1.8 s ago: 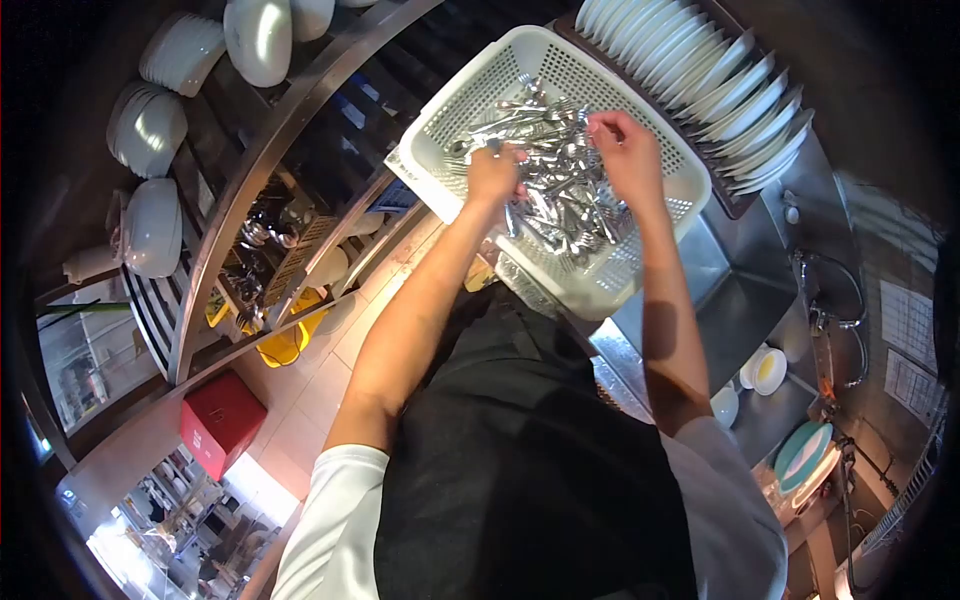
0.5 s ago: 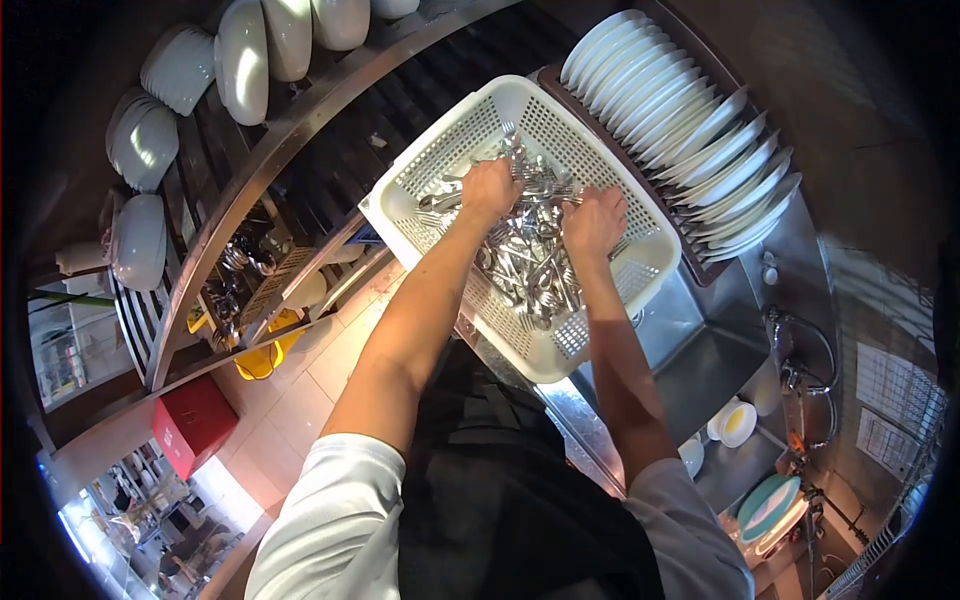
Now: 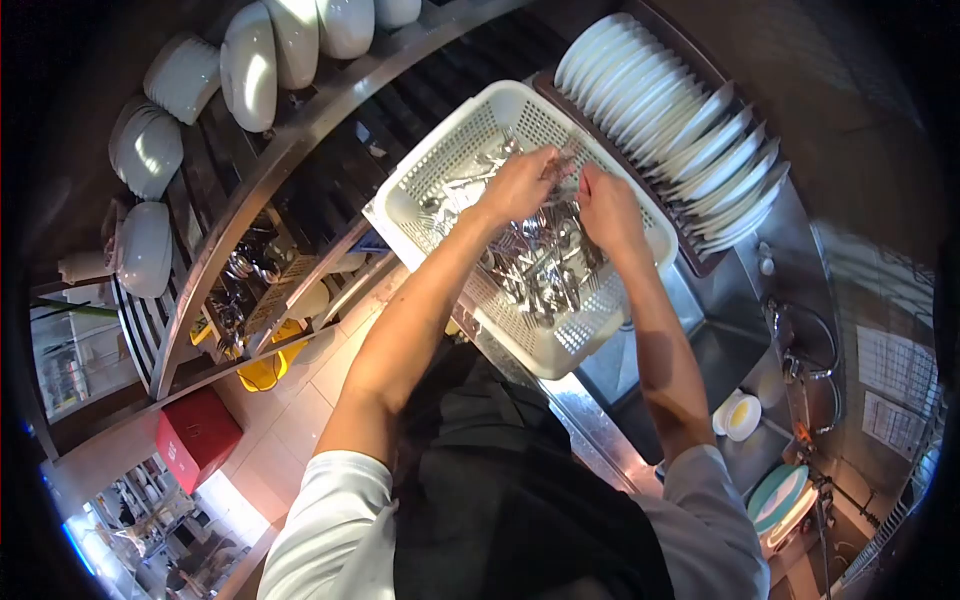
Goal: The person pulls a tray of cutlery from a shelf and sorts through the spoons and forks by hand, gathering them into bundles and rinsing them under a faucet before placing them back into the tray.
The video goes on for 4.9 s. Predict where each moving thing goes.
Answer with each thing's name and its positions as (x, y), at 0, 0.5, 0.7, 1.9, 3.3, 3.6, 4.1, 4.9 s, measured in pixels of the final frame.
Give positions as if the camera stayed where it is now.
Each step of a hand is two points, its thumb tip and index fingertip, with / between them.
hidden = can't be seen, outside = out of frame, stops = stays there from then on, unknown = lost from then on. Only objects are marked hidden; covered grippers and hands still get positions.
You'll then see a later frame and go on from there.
bundle of metal forks: (546, 174) (500, 236) (463, 188) (451, 189) (432, 201) (470, 175) (489, 182) (382, 264)
left hand: (567, 179)/(558, 162) (506, 244)/(500, 231) (488, 177)/(492, 173) (466, 186)/(456, 197) (455, 184)/(458, 189) (506, 153)/(506, 154) (519, 145)/(519, 154) (367, 222)/(392, 209)
right hand: (586, 194)/(588, 184) (561, 193)/(570, 188) (563, 171)/(570, 172) (479, 200)/(495, 195) (529, 175)/(537, 177) (535, 154)/(544, 165) (559, 174)/(548, 173) (518, 245)/(507, 237)

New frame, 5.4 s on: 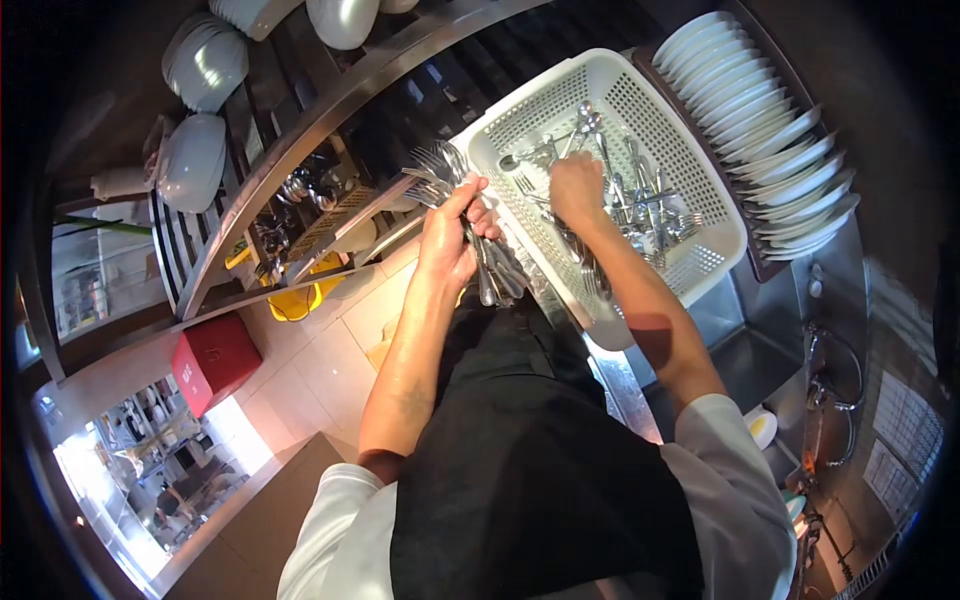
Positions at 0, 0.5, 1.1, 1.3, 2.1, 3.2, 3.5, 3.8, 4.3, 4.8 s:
bundle of metal forks: (466, 219) (467, 220) (480, 228) (495, 218) (586, 206) (556, 166) (570, 150) (523, 142) (526, 135) (584, 208)
left hand: (468, 175)/(479, 186) (467, 176)/(481, 195) (479, 182)/(487, 198) (518, 183)/(514, 193) (600, 176)/(602, 177) (583, 154)/(577, 158) (600, 136)/(593, 134) (534, 128)/(542, 122) (545, 109)/(554, 99) (613, 184)/(612, 191)
right hand: (560, 178)/(560, 174) (549, 213)/(557, 210) (562, 164)/(565, 169) (581, 164)/(590, 162) (598, 136)/(598, 146) (639, 156)/(640, 155) (600, 150)/(589, 132) (610, 180)/(606, 165) (626, 230)/(632, 226) (609, 226)/(612, 221)

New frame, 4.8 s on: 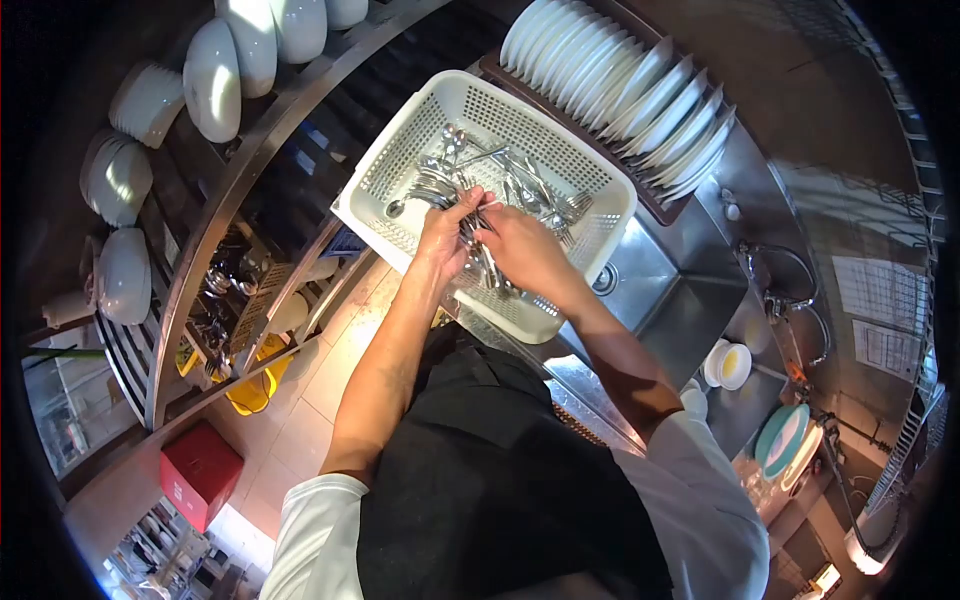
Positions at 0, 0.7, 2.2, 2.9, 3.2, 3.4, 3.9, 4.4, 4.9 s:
bundle of metal forks: (462, 219) (469, 199) (480, 203) (349, 252) (356, 249) (399, 204) (445, 182) (321, 241) (292, 343)
left hand: (479, 187)/(484, 194) (475, 216)/(460, 208) (510, 198)/(507, 185) (349, 229)/(358, 221) (366, 228)/(377, 231) (432, 206)/(435, 186) (477, 195)/(473, 173) (279, 215)/(307, 211) (249, 325)/(269, 314)
right hand: (486, 227)/(490, 221) (564, 220)/(573, 210) (501, 169)/(513, 164) (507, 221)/(506, 216) (511, 237)/(515, 232) (529, 210)/(527, 206) (478, 154)/(478, 123) (485, 283)/(500, 287) (501, 146)/(502, 131)

